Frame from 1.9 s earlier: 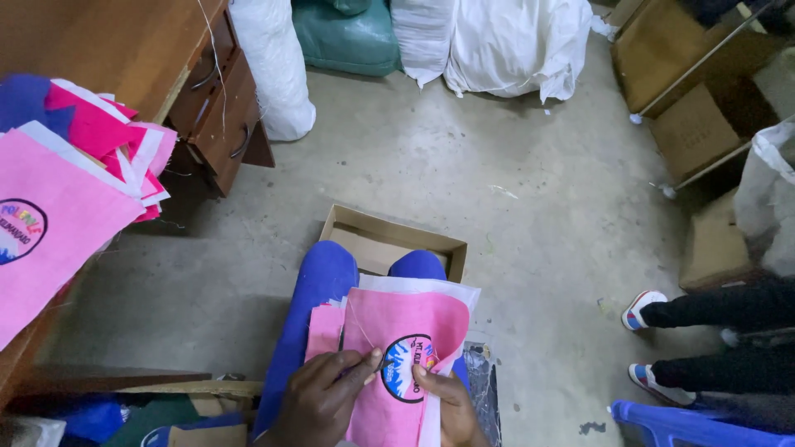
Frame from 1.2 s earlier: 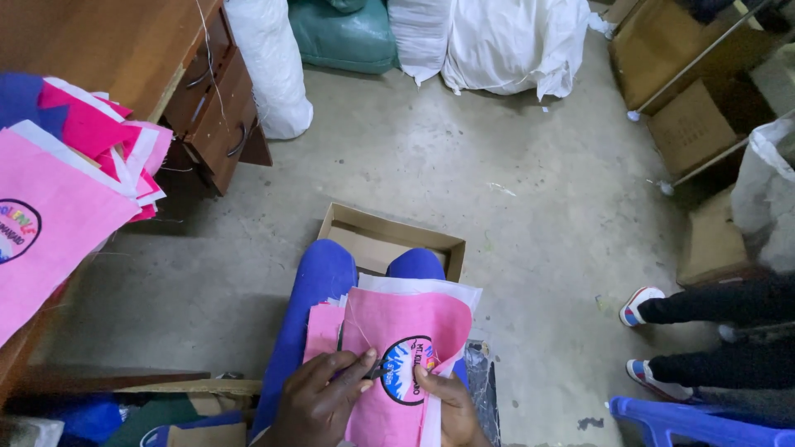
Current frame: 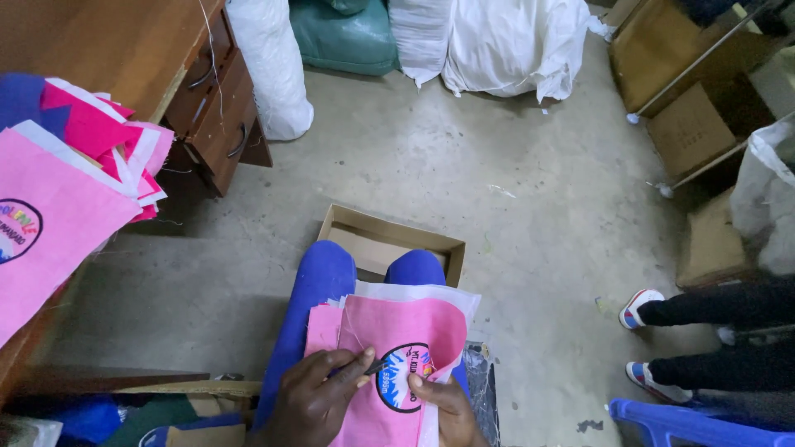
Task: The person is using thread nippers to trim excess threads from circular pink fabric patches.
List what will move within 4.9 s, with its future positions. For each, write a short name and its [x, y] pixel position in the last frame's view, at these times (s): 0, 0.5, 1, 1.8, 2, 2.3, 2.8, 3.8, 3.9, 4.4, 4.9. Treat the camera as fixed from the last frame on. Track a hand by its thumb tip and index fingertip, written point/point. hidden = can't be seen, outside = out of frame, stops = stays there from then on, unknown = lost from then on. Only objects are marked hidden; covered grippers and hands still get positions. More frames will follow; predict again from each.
thread nippers: [371, 368] [376, 395] [368, 366] [374, 369] [377, 368] [377, 363] [316, 348] [379, 352] [385, 358] [388, 370] [389, 369]
pink fabric patch with round logo: [402, 368] [409, 360] [417, 351] [415, 359] [416, 359] [420, 360] [419, 351] [403, 353] [402, 355] [393, 356] [393, 355]
left hand: [363, 381]/[371, 352] [371, 405]/[376, 375] [368, 385]/[365, 357] [376, 388]/[369, 356] [376, 386]/[370, 358] [375, 381]/[372, 355] [347, 355]/[329, 311] [374, 376]/[374, 331] [375, 377]/[380, 345] [375, 390]/[387, 355] [375, 392]/[384, 357]
right hand: [413, 383]/[405, 340] [423, 370]/[408, 343] [427, 362]/[408, 342] [423, 370]/[419, 345] [424, 372]/[418, 348] [425, 378]/[427, 356] [428, 367]/[422, 341] [436, 355]/[418, 325] [440, 357]/[414, 334] [435, 365]/[410, 346] [438, 361]/[410, 341]

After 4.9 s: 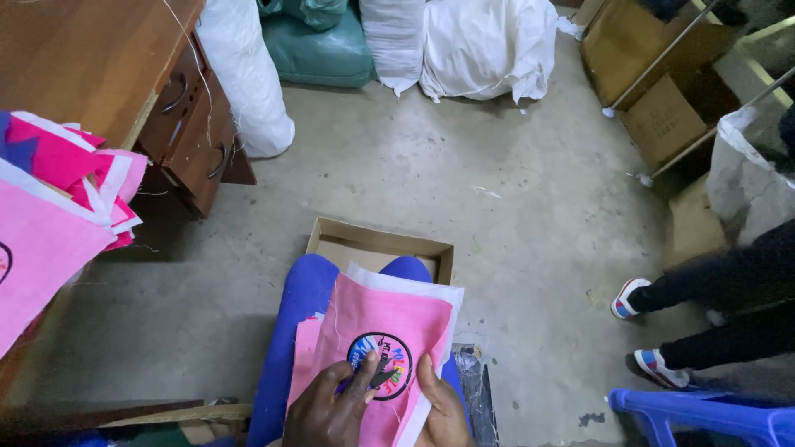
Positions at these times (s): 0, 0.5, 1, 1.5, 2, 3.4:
left hand: [366, 398]/[372, 362] [367, 384]/[373, 353] [361, 386]/[364, 356] [359, 386]/[362, 355] [363, 384]/[367, 355] [353, 379]/[358, 356]
right hand: [426, 362]/[398, 345] [421, 356]/[404, 322] [425, 360]/[394, 345] [430, 359]/[400, 346] [429, 358]/[397, 346] [432, 363]/[400, 353]

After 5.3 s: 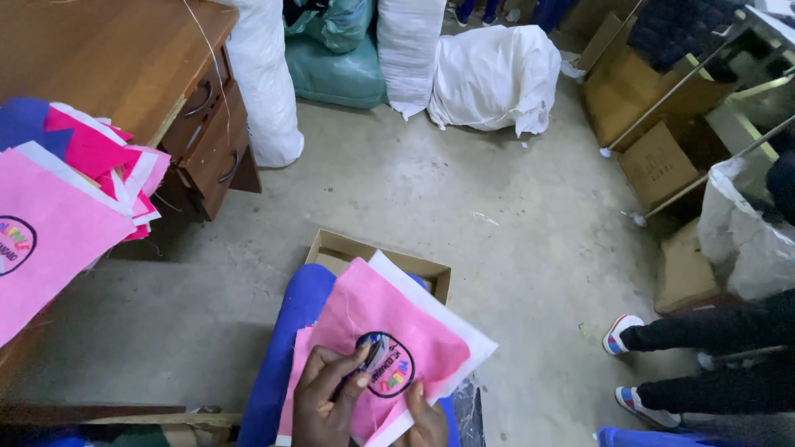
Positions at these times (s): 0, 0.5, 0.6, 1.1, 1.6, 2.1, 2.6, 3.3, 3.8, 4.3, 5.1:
thread nippers: [370, 359] [354, 354] [369, 379] [371, 375] [369, 375] [368, 369] [370, 365] [372, 386] [372, 386] [371, 387] [378, 378]
pink fabric patch with round logo: [386, 353] [394, 371] [391, 371] [386, 378] [384, 381] [382, 383] [380, 382] [390, 381] stops
left hand: [369, 381]/[366, 350] [358, 382]/[359, 338] [363, 392]/[369, 355] [360, 392]/[371, 360] [350, 388]/[372, 358] [351, 377]/[370, 356] [352, 372]/[375, 353] [358, 400]/[371, 370] [358, 401]/[372, 374] [359, 403]/[371, 373] [363, 389]/[376, 365]

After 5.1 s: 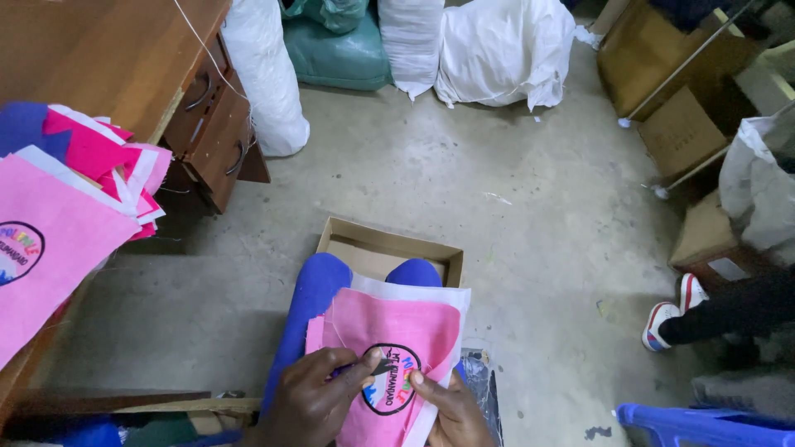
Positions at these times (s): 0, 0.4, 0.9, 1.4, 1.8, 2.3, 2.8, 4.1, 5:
thread nippers: [379, 368] [377, 363] [388, 388] [390, 386] [386, 377] [382, 379] hidden [101, 258] [308, 342]
pink fabric patch with round logo: [391, 369] [390, 368] [397, 361] [390, 364] [390, 367] [388, 367] [375, 365] [377, 346] [341, 359]
pink fabric patch with round logo: [36, 247] [36, 247] [36, 247] [36, 247] [36, 247] [36, 247] [36, 247] outside [386, 347]
left hand: [365, 378]/[377, 355] [360, 377]/[374, 355] [380, 399]/[389, 367] [373, 397]/[389, 374] [372, 391]/[380, 368] [365, 390]/[381, 365] [372, 417]/[371, 419] [103, 278]/[101, 258] [320, 330]/[320, 293]
right hand: [414, 380]/[404, 351] [420, 378]/[405, 354] [422, 365]/[408, 360] [415, 367]/[401, 361] [411, 375]/[399, 364] [414, 374]/[409, 366] [424, 367]/[398, 349] [421, 340]/[411, 334] [418, 351]/[405, 334]

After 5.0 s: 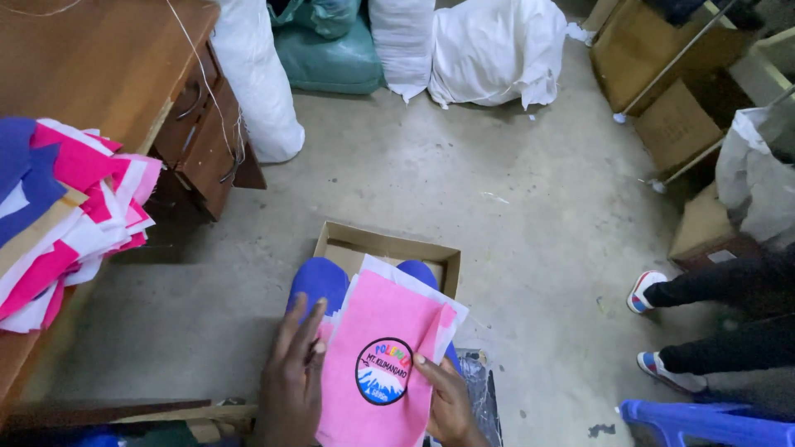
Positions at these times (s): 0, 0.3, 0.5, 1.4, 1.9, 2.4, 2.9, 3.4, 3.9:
thread nippers: [309, 354] [316, 360] [328, 366] [382, 391] [390, 408] [385, 401] [394, 400] [373, 381] [379, 379]
pink fabric patch with round logo: [339, 370] [321, 376] stops
pink fabric patch with round logo: [386, 359] [389, 360] [383, 359] [408, 351] [409, 352] [409, 352] [406, 349] [416, 349] [418, 355]
left hand: [321, 342]/[321, 305] [335, 349]/[339, 338] [327, 352]/[330, 332] [373, 415]/[375, 384] [377, 421]/[386, 388] [381, 419]/[381, 387] [379, 413]/[390, 387] [367, 398]/[366, 370] [376, 390]/[374, 374]
right hand: [420, 362]/[407, 346] [408, 370]/[411, 350] [414, 377]/[414, 350] [448, 365]/[428, 348] [447, 374]/[427, 360] [447, 375]/[432, 361] [449, 367]/[430, 353] [461, 364]/[441, 354] [460, 366]/[437, 354]

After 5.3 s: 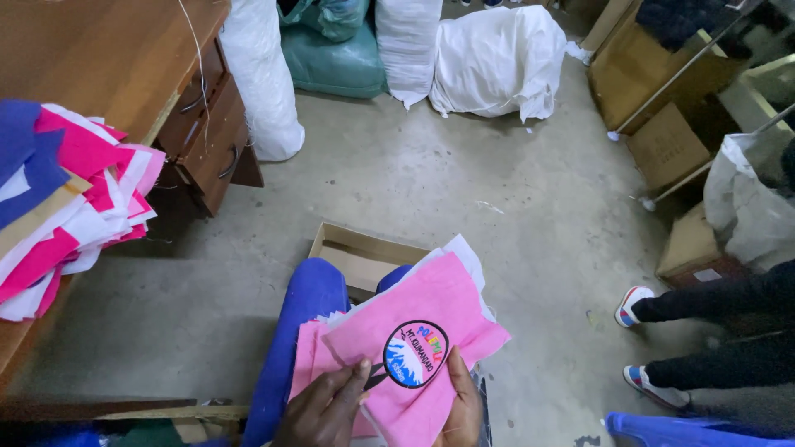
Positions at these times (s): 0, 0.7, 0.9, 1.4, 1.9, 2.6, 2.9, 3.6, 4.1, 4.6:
pink fabric patch with round logo: [416, 346] [416, 356] [418, 362] [412, 370] [411, 371] [405, 375] [399, 379] [397, 381] [408, 377] [410, 376]
left hand: [360, 392]/[365, 365] [369, 392]/[371, 365] [353, 382]/[371, 353] [350, 393]/[373, 363] [336, 384]/[363, 359] [347, 424]/[366, 374] [345, 393]/[369, 368] [340, 400]/[363, 382] [352, 394]/[365, 366] [367, 398]/[374, 372]
right hand: [455, 353]/[429, 343] [428, 375]/[414, 355] [431, 378]/[413, 368] [428, 384]/[411, 379] [428, 384]/[409, 383] [421, 390]/[406, 390] [417, 395]/[402, 391] [415, 392]/[402, 394] [423, 393]/[408, 392] [425, 391]/[410, 388]

